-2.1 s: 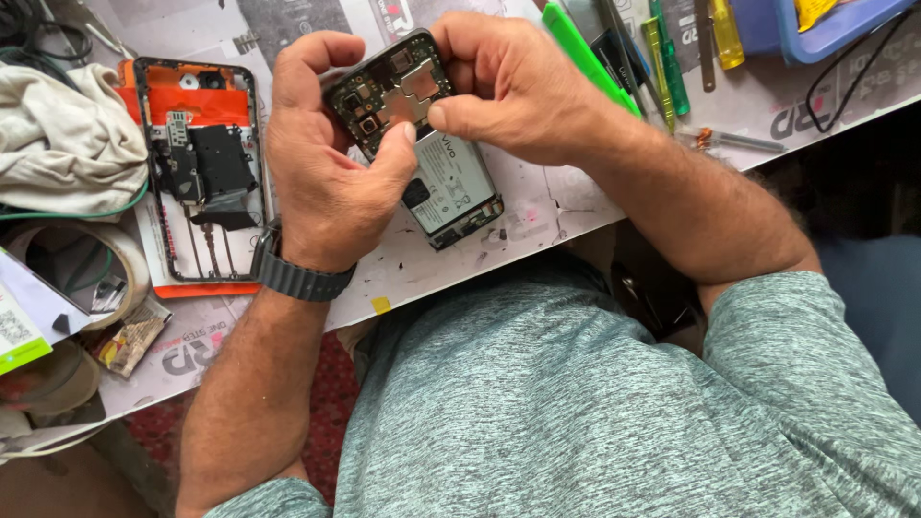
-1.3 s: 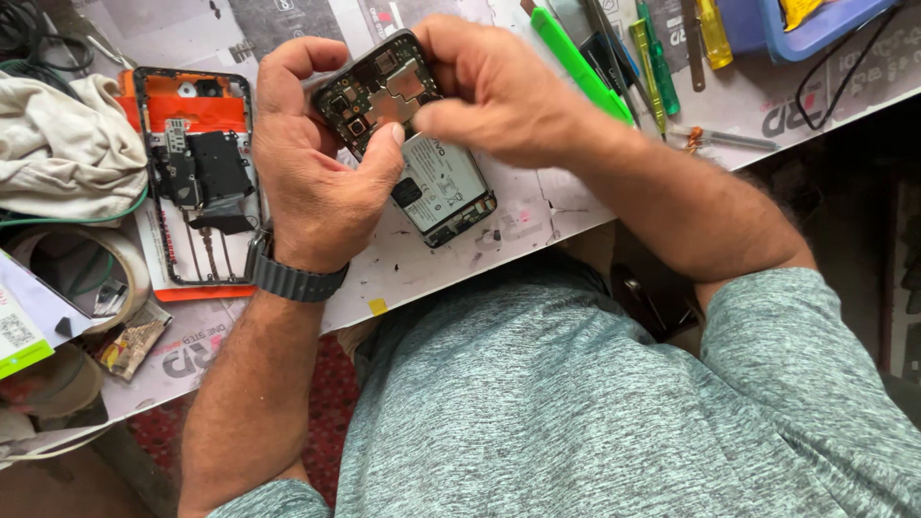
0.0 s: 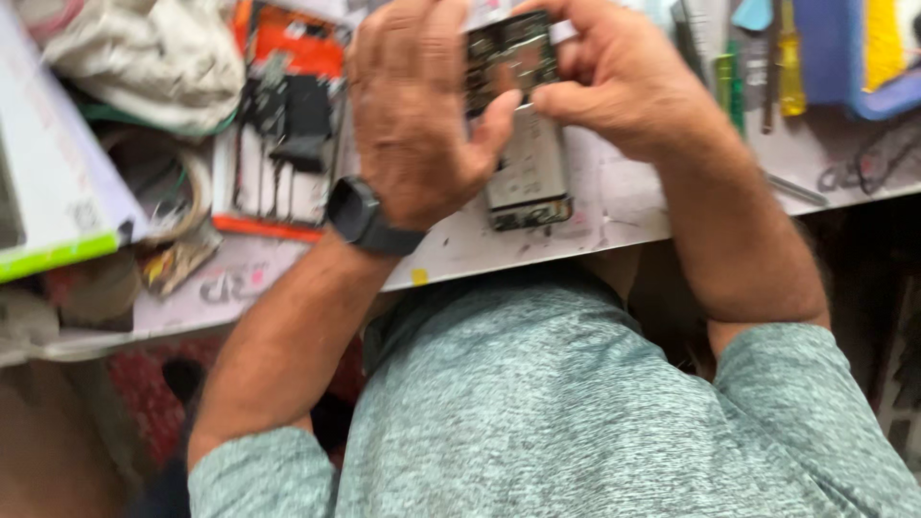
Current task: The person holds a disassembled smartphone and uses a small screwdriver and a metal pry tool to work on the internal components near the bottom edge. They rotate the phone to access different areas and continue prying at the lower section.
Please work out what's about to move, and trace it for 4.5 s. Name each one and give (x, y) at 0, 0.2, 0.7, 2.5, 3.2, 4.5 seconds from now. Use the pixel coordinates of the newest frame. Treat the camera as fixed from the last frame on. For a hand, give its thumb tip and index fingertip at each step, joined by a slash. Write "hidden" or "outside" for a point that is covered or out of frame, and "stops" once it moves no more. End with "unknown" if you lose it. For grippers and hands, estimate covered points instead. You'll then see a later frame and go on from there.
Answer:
disassembled Vivo smartphone: (520, 125) (525, 115) (496, 142) (496, 142) (495, 132) (507, 106)
left hand: (507, 94)/outside (488, 94)/(488, 42) (459, 89)/(470, 46) (448, 77)/(435, 29) (470, 185)/(467, 149) (474, 109)/(477, 73)
right hand: (535, 101)/(511, 31) (535, 79)/(561, 60) (541, 115)/(552, 102) (507, 169)/(545, 114) (471, 149)/(522, 21) (531, 145)/(521, 70)

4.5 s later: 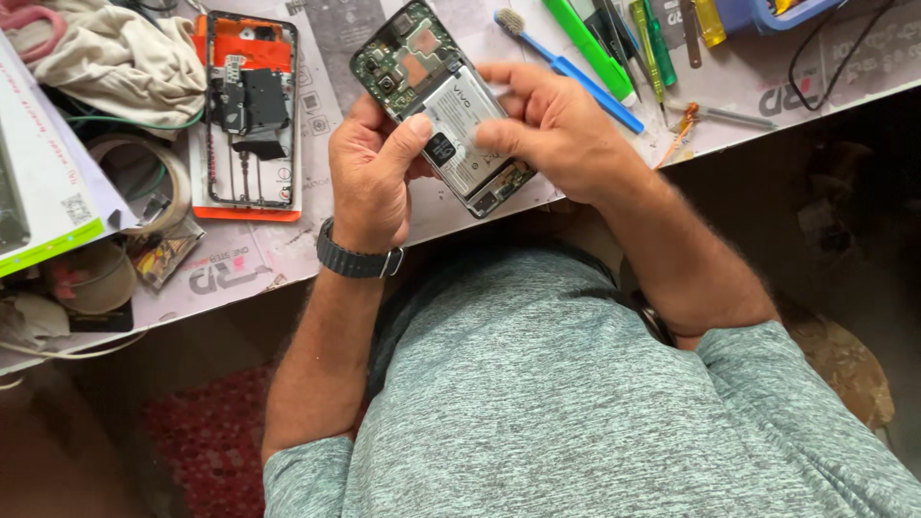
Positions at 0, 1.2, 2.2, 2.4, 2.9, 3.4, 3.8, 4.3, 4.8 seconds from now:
left hand: (420, 117)/(419, 85) (382, 118)/(414, 57) (422, 116)/(413, 63) (422, 116)/(409, 64) (437, 123)/(409, 58) (450, 125)/(409, 56) (457, 128)/(403, 52) stops
right hand: (476, 140)/(458, 74) (464, 198)/(453, 91) (454, 105)/(444, 103) (451, 105)/(445, 105) (452, 112)/(452, 111) (454, 119)/(464, 117) stops

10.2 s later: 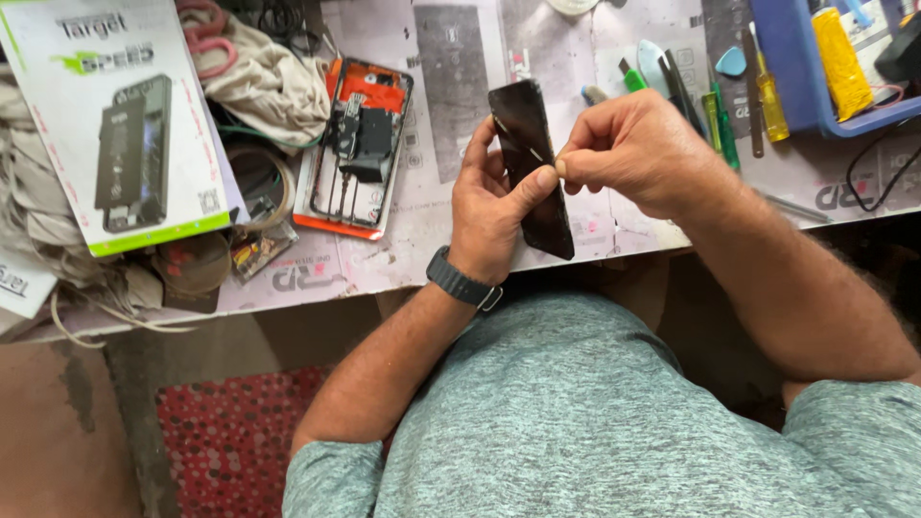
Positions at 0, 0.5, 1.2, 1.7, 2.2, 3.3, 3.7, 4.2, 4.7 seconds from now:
disassembled Vivo smartphone: (531, 168) (527, 169) (507, 169) (534, 182) (526, 197) stops
left hand: (550, 173)/(509, 110) (542, 176)/(499, 113) (491, 164)/(536, 114) (525, 183)/(557, 158) (534, 205)/(525, 160) (518, 219)/(522, 160) (519, 216)/(520, 165) stops
right hand: (559, 162)/(567, 171) (555, 163)/(563, 170) (566, 143)/(580, 107) (561, 151)/(564, 143) (558, 186)/(538, 147) (570, 140)/(560, 146) (572, 153)/(566, 149) (570, 156)/(566, 153) (568, 160)/(560, 154)

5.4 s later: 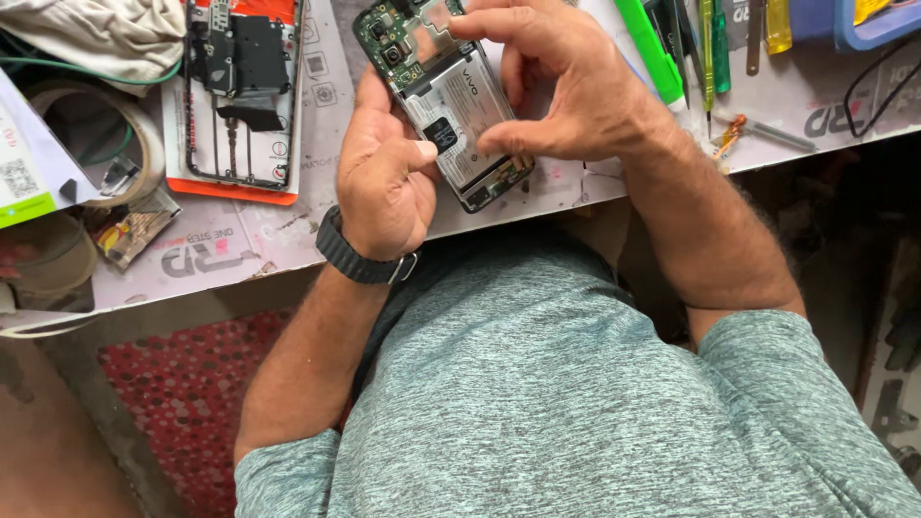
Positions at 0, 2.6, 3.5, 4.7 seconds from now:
disassembled Vivo smartphone: (443, 95) (448, 117) (455, 118) (450, 110)
left hand: (423, 152)/(415, 41) (432, 151)/(425, 68) stops

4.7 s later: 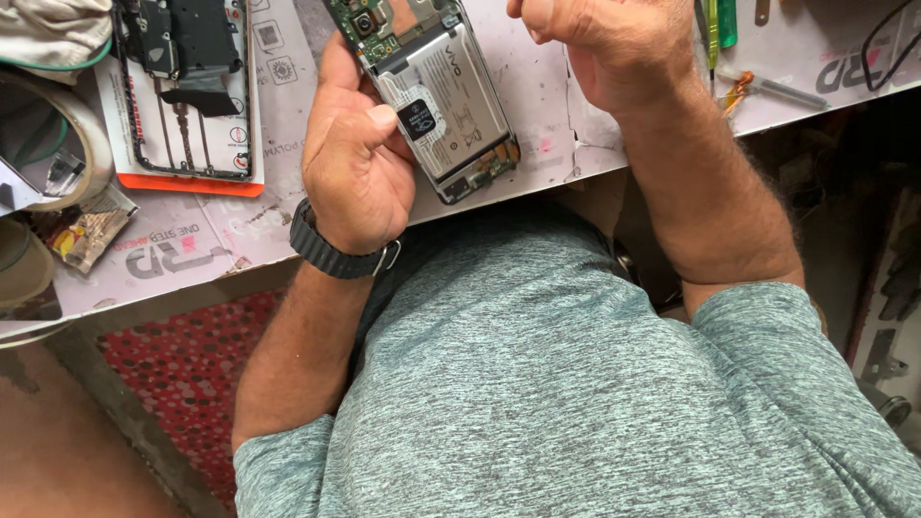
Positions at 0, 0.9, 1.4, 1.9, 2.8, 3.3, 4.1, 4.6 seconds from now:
disassembled Vivo smartphone: (420, 75) (413, 64) (410, 62) (417, 61) (412, 39) stops
left hand: (378, 122)/(388, 20) (396, 108)/(390, 26) (390, 95)/(386, 28) (399, 99)/(391, 34) (389, 111)/(388, 17) (397, 111)/(385, 18) stops
right hand: (543, 11)/(545, 26) (522, 5)/outside outside (458, 27)/outside (436, 137)/(437, 75) (443, 131)/(448, 77) (437, 130)/(433, 65) (440, 113)/(445, 52)

